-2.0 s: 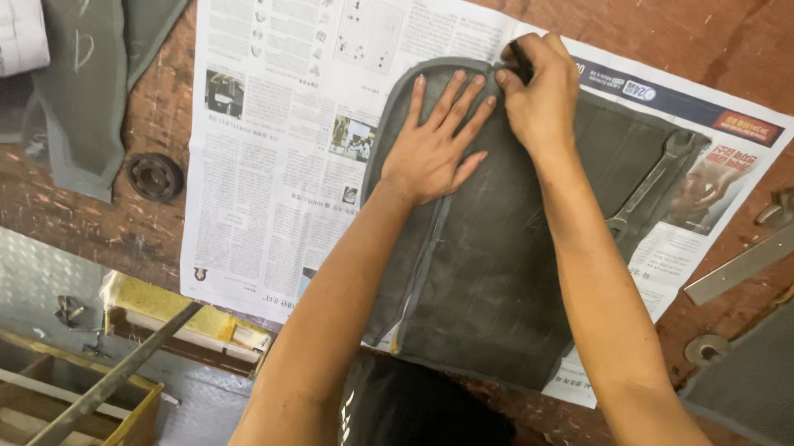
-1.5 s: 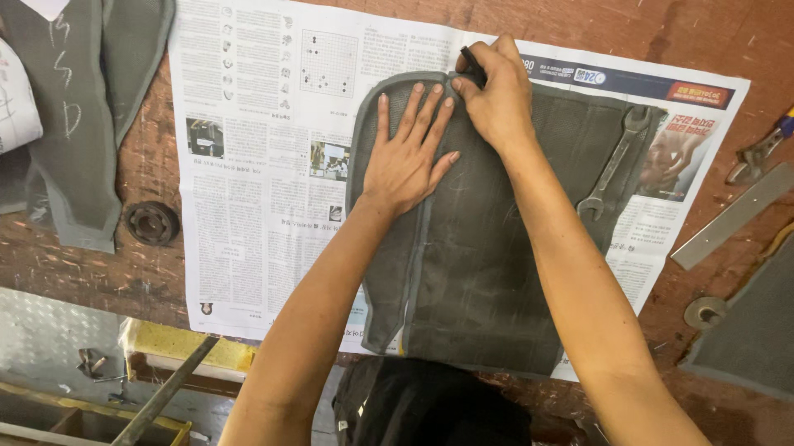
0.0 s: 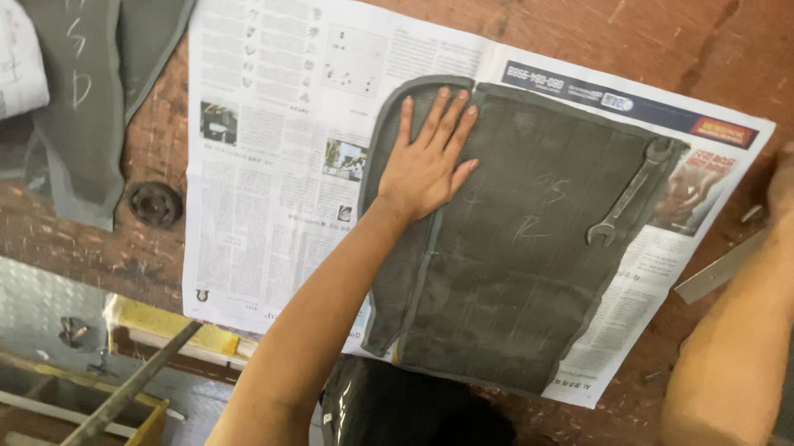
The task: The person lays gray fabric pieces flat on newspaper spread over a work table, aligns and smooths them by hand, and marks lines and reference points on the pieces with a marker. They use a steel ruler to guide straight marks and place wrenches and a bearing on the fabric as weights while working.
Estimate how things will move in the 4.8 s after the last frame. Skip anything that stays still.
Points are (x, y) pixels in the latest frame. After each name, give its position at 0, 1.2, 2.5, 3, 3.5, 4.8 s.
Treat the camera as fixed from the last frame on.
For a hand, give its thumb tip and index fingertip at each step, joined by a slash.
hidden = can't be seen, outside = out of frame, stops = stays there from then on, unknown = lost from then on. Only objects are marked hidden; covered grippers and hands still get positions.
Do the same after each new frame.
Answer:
black marker pen: hidden hidden (445, 39) (443, 282) (424, 305) (425, 278)
left hand: (475, 163)/(472, 107) (482, 167)/(470, 124) (480, 164)/(470, 126) unknown
right hand: (750, 160)/(773, 149) (507, 130)/(516, 99) (431, 66)/(454, 52) (442, 281)/(449, 254) (405, 317)/(410, 272) (414, 293)/(419, 252)

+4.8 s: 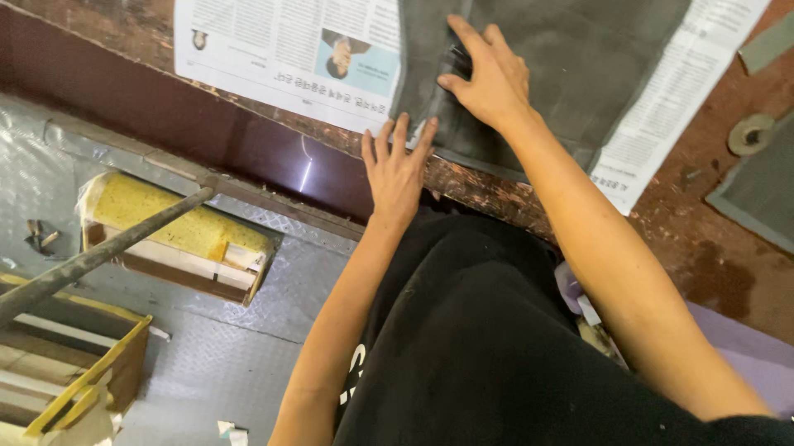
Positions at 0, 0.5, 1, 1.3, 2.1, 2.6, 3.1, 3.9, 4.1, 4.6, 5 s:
black marker pen: (459, 59) (577, 46) hidden hidden (493, 114) (467, 125) (465, 86) (522, 135) (571, 166) (598, 184) (748, 141)
steel ruler: (768, 43) (768, 43) (768, 43) (762, 35) (462, 128) (439, 131) (450, 133) (454, 140) (466, 148) (442, 143) (442, 143)
left hand: (430, 149)/(433, 117) (415, 156)/(422, 116) (410, 153)/(416, 110) (411, 155)/(420, 111) (426, 147)/(395, 118) (427, 147)/(408, 135) (425, 150)/(402, 133) (399, 128)/(396, 105) (439, 137)/(442, 116) (543, 183)/(565, 149) (539, 183)/(559, 149)
right hand: (444, 84)/(457, 19) (568, 53)/(590, 15) (730, 28)/(766, 22) (731, 26)/(764, 13) (483, 128)/(473, 107) (457, 151)/(452, 109) (453, 107)/(450, 64) (509, 148)/(507, 111) (553, 180)/(561, 138) (588, 186)/(599, 157) (731, 142)/(754, 127)

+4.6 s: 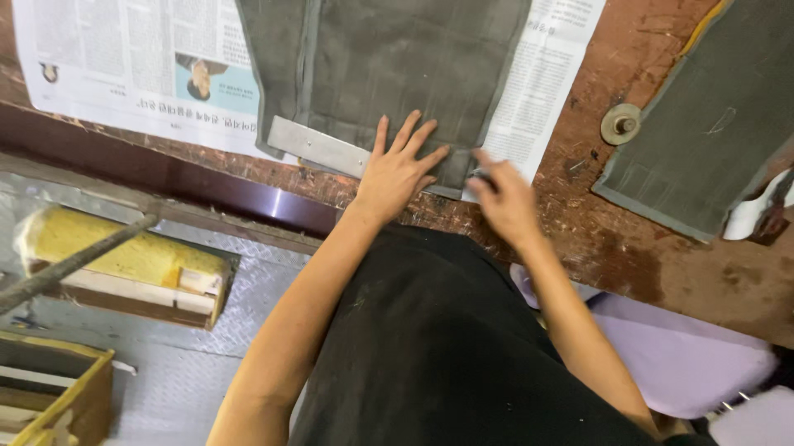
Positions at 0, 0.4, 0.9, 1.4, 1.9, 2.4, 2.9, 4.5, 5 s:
black marker pen: (484, 178) (621, 127) (442, 171) (481, 171) (467, 179) (493, 172) (516, 117) outside outside
round metal bearing weight: (622, 124) (618, 124) (439, 166) stops
left hand: (433, 181)/(446, 146) (430, 181)/(442, 147) (422, 183)/(436, 127) (427, 185)/(443, 151) (427, 183)/(448, 147) (431, 187)/(446, 141) (378, 127)/(376, 95) unknown
right hand: (475, 180)/(481, 153) (608, 129)/(624, 114) (444, 177)/(445, 152) (454, 178)/(467, 170) (453, 185)/(476, 166) (478, 168)/(484, 169) (501, 109)/(500, 112) outside outside

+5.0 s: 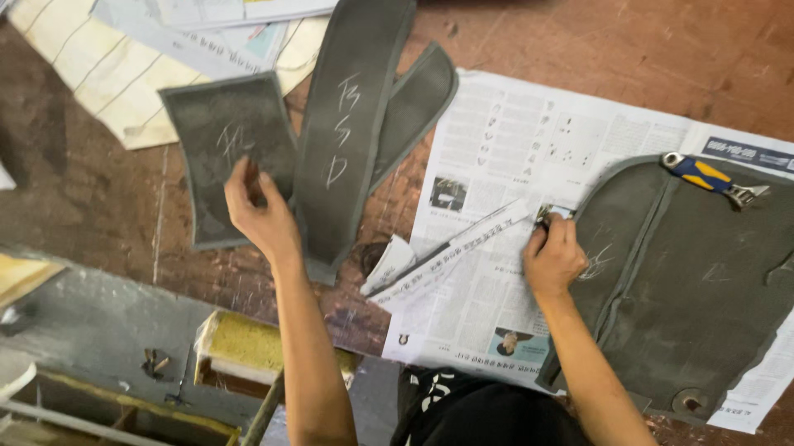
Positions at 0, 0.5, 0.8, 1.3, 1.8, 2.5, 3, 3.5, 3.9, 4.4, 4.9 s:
black marker pen: (543, 224) (549, 216) (554, 216) (553, 214) (555, 214) (555, 217) (580, 284) (562, 299) (558, 293) (544, 286) (547, 285)
narrow curved gray fabric strip: (407, 111) (407, 111) (407, 111) (407, 111) (407, 111) (382, 144) (382, 126) (390, 139) (387, 153) stops
wide gray fabric panels chalk-marked S D: (347, 124) (350, 119) (316, 118) (353, 133) (334, 132) (280, 147) (280, 147) (280, 147) (283, 139) (286, 139) (314, 136)
left hand: (267, 173)/(251, 153) (329, 173)/(302, 162) (269, 158)/(254, 133) (331, 203)/(298, 183) (284, 183)/(276, 174) (382, 197)/(362, 165) (368, 169)/(364, 145) (387, 156)/(361, 117) (300, 172)/(228, 127) (276, 176)/(231, 145) (295, 173)/(261, 147)
right hand: (541, 228)/(551, 215) (546, 217)/(554, 205) (547, 215)/(556, 204) (546, 214)/(556, 199) (548, 214)/(558, 199) (546, 222)/(556, 205) (560, 277)/(561, 268) (547, 296)/(550, 286) (544, 291)/(545, 281) (530, 285)/(529, 275) (532, 285)/(532, 275)

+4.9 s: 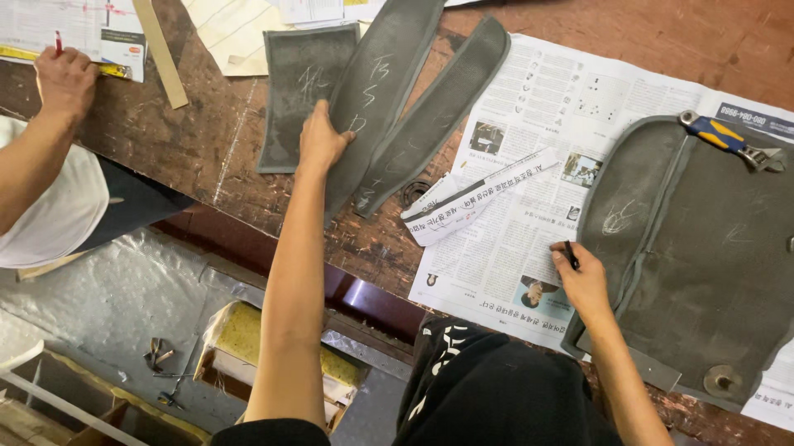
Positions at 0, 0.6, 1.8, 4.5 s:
black marker pen: (571, 255) (566, 254) (657, 358) (771, 397)
narrow curved gray fabric strip: (437, 114) (440, 106) (630, 239) (789, 316)
wide gray fabric panels chalk-marked S D: (372, 97) (342, 113) stops
left hand: (349, 133)/(325, 107) (398, 156)/(378, 122) (623, 224)/(571, 140) unknown
right hand: (556, 254)/(556, 248) (550, 253)/(549, 248) (642, 362)/(633, 341) (742, 400)/(769, 365)

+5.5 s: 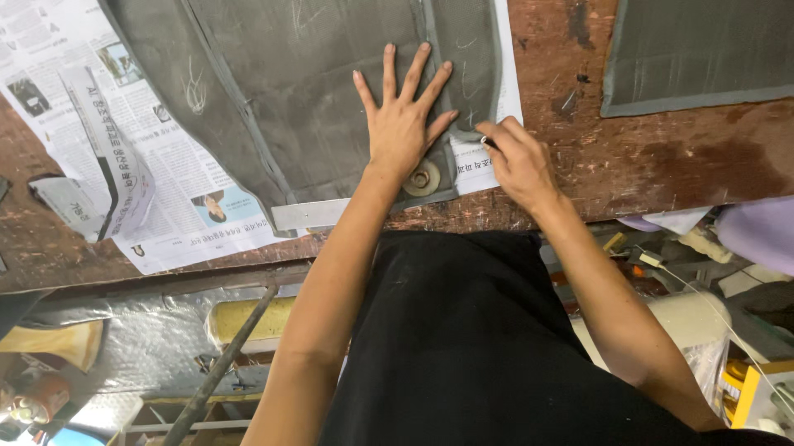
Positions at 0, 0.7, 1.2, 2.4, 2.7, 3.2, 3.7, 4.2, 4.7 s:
black marker pen: (490, 144) (498, 151) (510, 78) (399, 127) (347, 129) (318, 138) (332, 139) (296, 136) (457, 192)
narrow curved gray fabric strip: (469, 50) (468, 54) outside outside outside (289, 13) (300, 17) (253, 65) (409, 135)
left hand: (457, 115)/(448, 64) (459, 140)/(447, 60) (345, 129)/(313, 94) outside outside (5, 146)/outside outside outside (71, 105)/outside
right hand: (487, 146)/(479, 127) (492, 153)/(489, 137) (485, 102)/(514, 54) (388, 72)/(384, 91) (330, 66)/(327, 80) (293, 88)/(296, 96) (309, 91)/(311, 103) (269, 109)/(273, 81) (424, 177)/(447, 140)

